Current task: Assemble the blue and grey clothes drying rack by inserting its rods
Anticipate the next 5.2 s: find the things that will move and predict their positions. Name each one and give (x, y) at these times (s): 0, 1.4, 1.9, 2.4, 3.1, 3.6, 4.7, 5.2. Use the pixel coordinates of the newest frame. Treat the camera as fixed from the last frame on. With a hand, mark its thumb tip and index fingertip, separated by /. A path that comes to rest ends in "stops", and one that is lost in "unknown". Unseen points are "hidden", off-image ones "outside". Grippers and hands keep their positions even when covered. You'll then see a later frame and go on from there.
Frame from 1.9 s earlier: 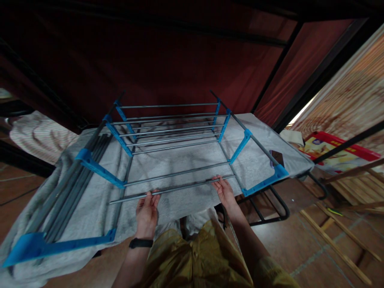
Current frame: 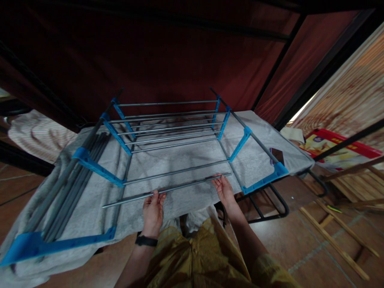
grey metal rod: (175, 188) (172, 188) (170, 189) (169, 190) (169, 191) (172, 190) (178, 188) (183, 186)
left hand: (158, 191)/(154, 200) (160, 193)/(156, 196) (159, 192)/(155, 200) (158, 192)/(154, 200) (159, 192)/(156, 197) (163, 192)/(161, 195) (164, 193)/(164, 196) (158, 191)/(160, 194)

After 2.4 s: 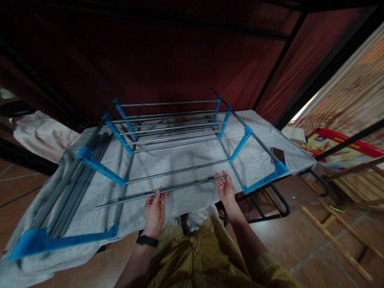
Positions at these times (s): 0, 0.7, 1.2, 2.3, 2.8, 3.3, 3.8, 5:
grey metal rod: (170, 189) (170, 190) (173, 189) (179, 187) (184, 185) (186, 185) (186, 185) (183, 187)
left hand: (160, 191)/(156, 199) (160, 191)/(157, 196) (164, 191)/(163, 194) (165, 192)/(165, 195) (160, 190)/(161, 193) (162, 191)/(161, 197) (161, 191)/(161, 194) (131, 197)/(134, 196)
right hand: (228, 175)/(225, 173) (227, 175)/(223, 175) (220, 176)/(221, 176) (217, 179)/(219, 178) (220, 177)/(221, 179) (217, 179)/(219, 177) (216, 179)/(220, 176) (217, 181)/(220, 179)

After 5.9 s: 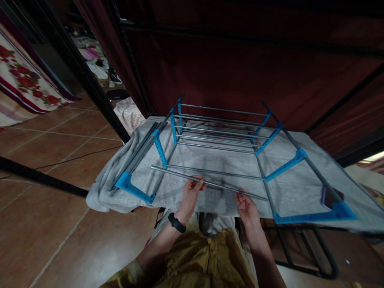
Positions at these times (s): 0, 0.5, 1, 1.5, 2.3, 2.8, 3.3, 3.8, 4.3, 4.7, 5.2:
grey metal rod: (205, 182) (199, 175) (175, 167) (169, 153) (222, 132) (242, 166) (224, 177) (223, 186) (216, 194) (217, 199) (221, 198)
left hand: (204, 181)/(201, 179) (219, 182)/(215, 180) (218, 187)/(217, 184) (211, 178)/(207, 167) (216, 185)/(217, 180) (210, 187)/(215, 182) (202, 191)/(208, 186) (197, 198)/(203, 194) (192, 204)/(198, 198) (195, 206)/(201, 202) (192, 206)/(198, 201)
right hand: (243, 196)/(245, 195) (237, 192)/(239, 191) (223, 190)/(222, 189) (227, 191)/(227, 188) (211, 198)/(209, 193) (230, 188)/(230, 183) (234, 185)/(234, 180) (235, 184)/(235, 180) (244, 186)/(243, 183) (251, 193)/(253, 194) (255, 196)/(256, 194)

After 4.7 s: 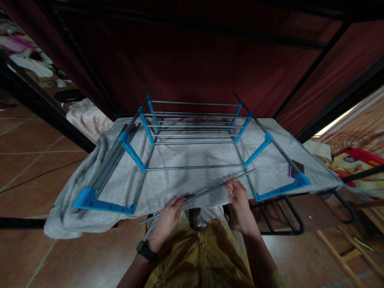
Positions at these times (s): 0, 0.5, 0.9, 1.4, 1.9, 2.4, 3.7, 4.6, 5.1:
left hand: (181, 206)/(187, 200) (178, 207)/(184, 200) (171, 203)/(176, 198) (170, 202)/(174, 199) (165, 201)/(170, 198) (161, 200)/(165, 194) (154, 192)/(154, 190) (154, 190)/(154, 192) (162, 190)/(159, 191)

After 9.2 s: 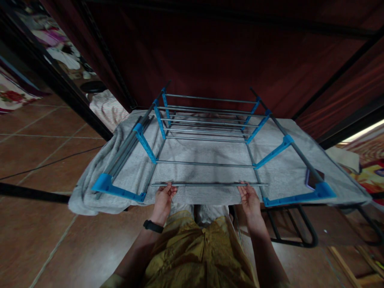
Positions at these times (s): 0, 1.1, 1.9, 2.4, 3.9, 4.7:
grey metal rod: (209, 185) (204, 183) (202, 182) (199, 181) (195, 177) (194, 174)
left hand: (173, 183)/(171, 185) (175, 181)/(172, 184) (180, 181)/(178, 180) (176, 179)/(173, 183) (181, 174)/(179, 177) (189, 174)/(186, 173)

